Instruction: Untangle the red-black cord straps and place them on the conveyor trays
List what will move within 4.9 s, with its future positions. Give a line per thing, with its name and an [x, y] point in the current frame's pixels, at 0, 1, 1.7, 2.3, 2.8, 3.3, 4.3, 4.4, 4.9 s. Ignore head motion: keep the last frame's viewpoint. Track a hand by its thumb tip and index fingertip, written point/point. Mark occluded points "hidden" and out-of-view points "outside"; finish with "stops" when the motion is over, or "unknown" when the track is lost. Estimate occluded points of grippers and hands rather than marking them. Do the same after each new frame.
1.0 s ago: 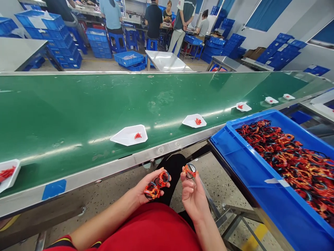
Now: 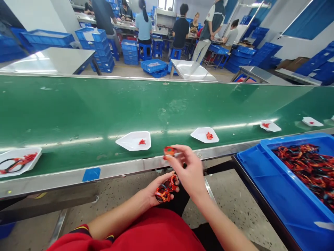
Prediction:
bunch of red-black cord straps: [166, 189] [170, 188] [169, 194] [168, 192] [171, 186] [179, 193] [177, 195] [177, 196] [177, 200]
red-black cord strap: [170, 153] [75, 155] [75, 155] [75, 155] [75, 155] [75, 155] hidden hidden hidden
red-black cord strap: hidden hidden [190, 178] [175, 151] [124, 147] stops
left hand: [173, 173]/[176, 180] [175, 169]/[180, 178] [178, 174]/[182, 181] [176, 172]/[180, 179] [176, 169]/[177, 175] [182, 173]/[185, 183] [188, 183]/[192, 178] [188, 183]/[192, 178] [188, 182]/[188, 190]
right hand: [169, 157]/[171, 149] [184, 185]/[180, 180] [194, 186]/[191, 181] [179, 158]/[175, 154] [174, 202]/[170, 185] [189, 195]/[189, 185] [195, 193]/[203, 178] [195, 193]/[203, 178] [199, 184]/[194, 178]

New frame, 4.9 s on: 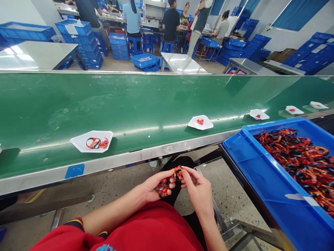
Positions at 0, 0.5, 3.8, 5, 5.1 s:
red-black cord strap: [178, 173] [182, 171] [112, 138] stops
left hand: [174, 171]/[175, 178] [173, 168]/[177, 173] [194, 187]/[190, 185] [188, 186]/[188, 177] [188, 186]/[188, 182]
right hand: [184, 172]/[181, 167] [186, 169]/[180, 167] [201, 184]/[194, 173] [189, 180]/[192, 171] [189, 179]/[191, 172]

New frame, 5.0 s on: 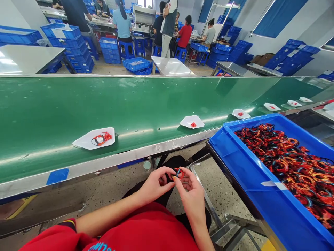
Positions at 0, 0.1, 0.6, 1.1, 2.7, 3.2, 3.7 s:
red-black cord strap: [176, 174] [175, 174] [170, 168] [170, 169] hidden hidden hidden
red-black cord strap: hidden hidden [158, 192] [156, 191] hidden [169, 177] [167, 167]
left hand: [175, 183]/[175, 175] [175, 183]/[175, 180] [168, 168]/[168, 178] [166, 167]/[167, 175] unknown

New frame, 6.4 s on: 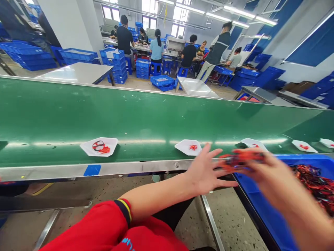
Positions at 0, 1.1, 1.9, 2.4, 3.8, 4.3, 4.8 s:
bunch of red-black cord straps: hidden [147, 145] [137, 157] [135, 160] [143, 167] [148, 168] [152, 168]
red-black cord strap: hidden [142, 128] [157, 137] [154, 137] [104, 144] stops
red-black cord strap: hidden hidden hidden hidden [156, 161] [170, 163] [174, 160]
left hand: [209, 145]/[223, 150] [148, 138]/[155, 135] [136, 148]/[144, 144] [133, 150]/[142, 147] [142, 158]/[151, 155] [146, 158]/[155, 155] [151, 158]/[160, 156]

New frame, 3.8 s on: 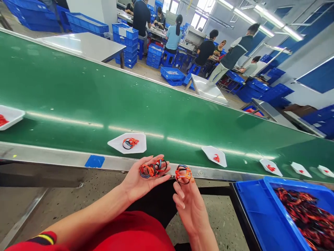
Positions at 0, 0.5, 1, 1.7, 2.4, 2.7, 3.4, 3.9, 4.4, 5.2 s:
bunch of red-black cord straps: [153, 169] [158, 170] [163, 171] [167, 173] [165, 183] [166, 183] [166, 185] [168, 184] [171, 187] hidden
red-black cord strap: [183, 174] [194, 176] [197, 173] [188, 148] stops
red-black cord strap: hidden hidden hidden hidden [201, 179] [203, 180] [204, 181] [234, 160] [220, 159] [220, 159]
left hand: [154, 159]/[162, 156] [159, 159]/[166, 157] [164, 161]/[171, 159] [168, 162]/[177, 161] [173, 166]/[182, 167] [173, 167]/[182, 167] [175, 169]/[182, 169] [174, 167]/[183, 167] [176, 167]/[186, 168] [176, 171]/[186, 171]
right hand: [190, 178]/[181, 175] [196, 181]/[190, 173] [196, 180]/[194, 169] [181, 177]/[182, 162] [208, 182]/[201, 170] [208, 183]/[202, 172] [209, 183]/[204, 177] [228, 161]/[235, 156] [181, 187]/[179, 176] [199, 188]/[197, 181]

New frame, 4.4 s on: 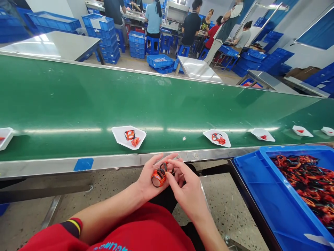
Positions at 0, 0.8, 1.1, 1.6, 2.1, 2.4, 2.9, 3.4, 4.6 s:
red-black cord strap: hidden [189, 171] [189, 172] [196, 168] [240, 131] [231, 137] stops
red-black cord strap: hidden [158, 181] [159, 181] [159, 181] [157, 180] [160, 179] [175, 178] [179, 177] [182, 185]
left hand: [164, 155]/[176, 154] [165, 159]/[177, 157] [165, 158]/[177, 157] [165, 159]/[177, 157] [163, 157]/[174, 155] [164, 157]/[176, 156] [169, 160]/[183, 162] [175, 167]/[186, 167] [182, 179]/[184, 184]
right hand: [169, 173]/[167, 163] [191, 171]/[189, 165] [192, 171]/[190, 164] [199, 167]/[198, 160] [232, 135]/[232, 127] [205, 152]/[205, 142] [174, 182]/[179, 165] [180, 183]/[189, 164] [182, 190]/[188, 171]

